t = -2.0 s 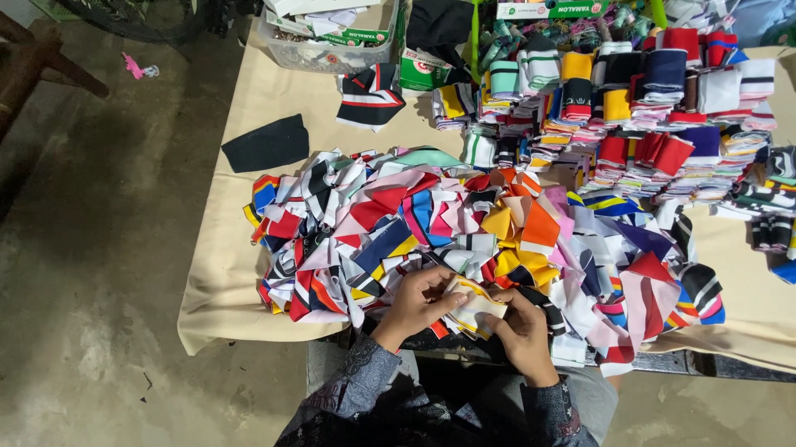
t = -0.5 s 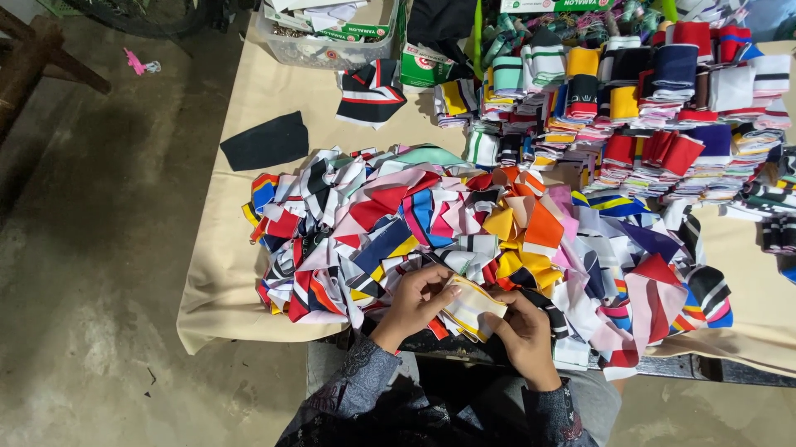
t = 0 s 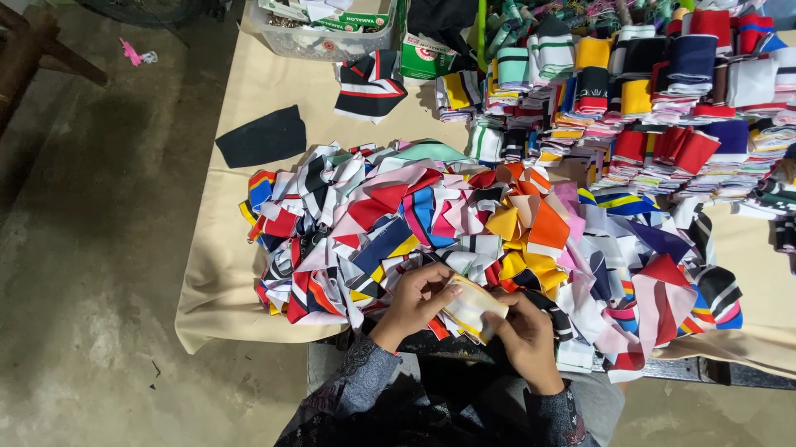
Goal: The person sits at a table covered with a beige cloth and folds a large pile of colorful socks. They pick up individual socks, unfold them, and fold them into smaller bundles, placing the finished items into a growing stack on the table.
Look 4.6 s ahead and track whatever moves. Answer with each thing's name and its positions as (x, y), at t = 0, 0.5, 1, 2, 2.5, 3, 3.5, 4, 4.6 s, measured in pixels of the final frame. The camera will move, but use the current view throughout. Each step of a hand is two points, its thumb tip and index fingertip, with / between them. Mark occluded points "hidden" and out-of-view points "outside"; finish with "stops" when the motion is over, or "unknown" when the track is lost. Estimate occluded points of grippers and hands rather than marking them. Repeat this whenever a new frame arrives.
cream and yellow sock with purple stripe: (471, 308) (474, 312) (474, 312) (478, 311) (456, 310) (482, 318) (487, 312) (491, 305) (495, 311)
left hand: (458, 290)/(458, 288) (461, 292)/(464, 289) (459, 292)/(461, 287) (472, 294)/(476, 290) (453, 280)/(461, 273) (452, 278)/(462, 275) (454, 273)/(460, 271) stops
right hand: (487, 314)/(488, 309) (492, 314)/(493, 308) (494, 315)/(494, 309) (488, 314)/(492, 301) (463, 315)/(467, 309) (502, 327)/(501, 336) (508, 356)/(509, 344) (541, 312)/(531, 316) (539, 323)/(535, 331)

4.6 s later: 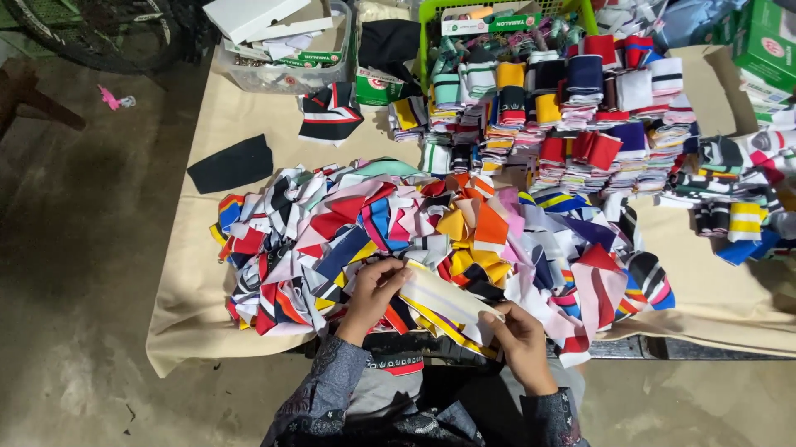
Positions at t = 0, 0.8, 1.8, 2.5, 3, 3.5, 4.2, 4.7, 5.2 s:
cream and yellow sock with purple stripe: (448, 305) (447, 308) (436, 314) (393, 331) (428, 370) (432, 366) (437, 368) (435, 371) (440, 376)
left hand: (407, 273)/(410, 271) (403, 278)/(404, 270) (409, 308)/(414, 304) (319, 264)/(330, 278) (425, 346)/(431, 343) (427, 346)/(432, 332) (430, 355)/(439, 334) (431, 362)/(437, 351) (439, 368)/(432, 370)
right hand: (487, 313)/(485, 321) (490, 318)/(494, 317) (442, 324)/(445, 288) (435, 383)/(423, 364) (429, 373)/(421, 368) (427, 379)/(421, 362) (425, 376)/(418, 373) (424, 382)/(414, 366) (435, 379)/(433, 365)

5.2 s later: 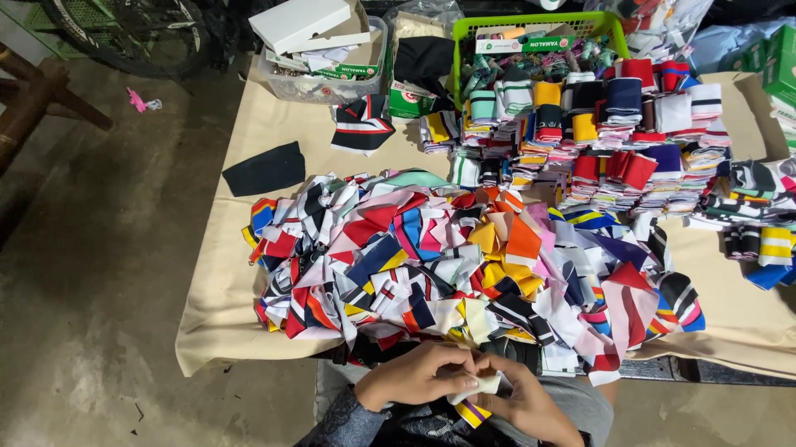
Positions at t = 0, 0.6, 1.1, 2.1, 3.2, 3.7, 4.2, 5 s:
cream and yellow sock with purple stripe: (474, 392) (469, 385) (456, 357) (469, 356) (459, 365) (457, 355) (464, 359) (477, 381)
left hand: (475, 384)/(467, 386) (460, 355)/(455, 363) (443, 328)/(440, 338) (459, 340)/(462, 343) (468, 349)/(468, 352) (468, 352)/(467, 352) (463, 340)/(472, 323) (471, 400)/(478, 344)
right hand: (466, 395)/(464, 380) (467, 401)/(464, 384) (479, 377)/(479, 372) (482, 358)/(473, 358) (472, 369)/(466, 367) (461, 370)/(457, 331) (462, 387)/(461, 330) (495, 397)/(475, 418)

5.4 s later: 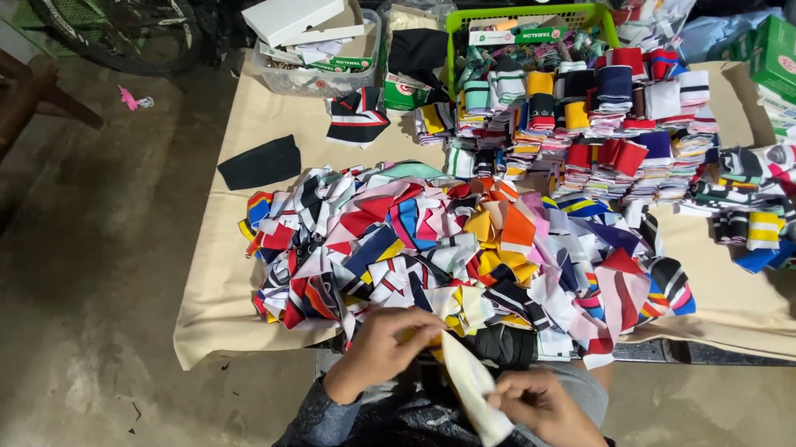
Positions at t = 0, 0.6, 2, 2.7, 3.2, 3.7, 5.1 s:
cream and yellow sock with purple stripe: (471, 385) (512, 360) (461, 372) (451, 355) stops
left hand: (435, 334)/(445, 326) (468, 388)/(484, 388) (444, 365)/(473, 339) (447, 364)/(462, 316) (450, 359)/(463, 316) (449, 356)/(462, 315) (456, 345)/(476, 320)
right hand: (491, 403)/(485, 404) (556, 377)/(531, 343) (467, 409)/(459, 343) (465, 385)/(465, 341) (461, 380)/(459, 340) (455, 373)/(450, 347) (447, 386)/(440, 383)

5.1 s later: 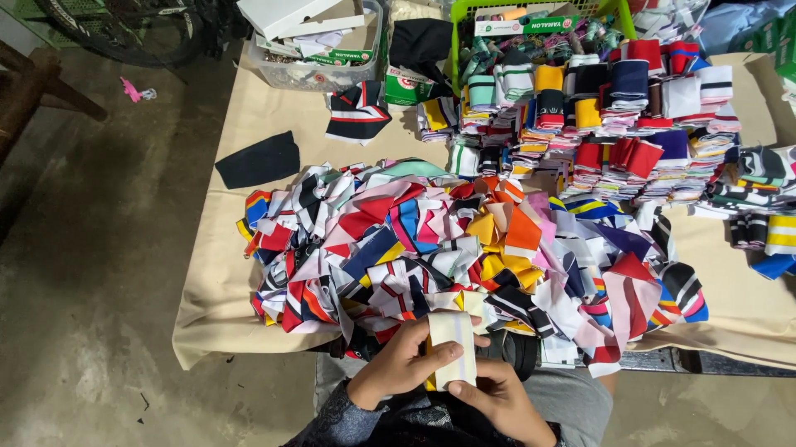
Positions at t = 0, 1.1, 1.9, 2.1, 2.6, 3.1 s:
cream and yellow sock with purple stripe: (450, 351) (459, 330) (470, 329) (470, 327) (462, 335) (451, 348)
left hand: (458, 347)/(480, 321) (441, 331)/(448, 324) (447, 328)/(459, 310) (447, 326)/(459, 310) (427, 308)/(434, 302) (418, 305)/(423, 290)
right hand: (449, 386)/(442, 382) (480, 348)/(470, 341) (481, 332)/(471, 319) (480, 333)/(469, 318) (473, 357)/(464, 350) (465, 377)/(456, 365)

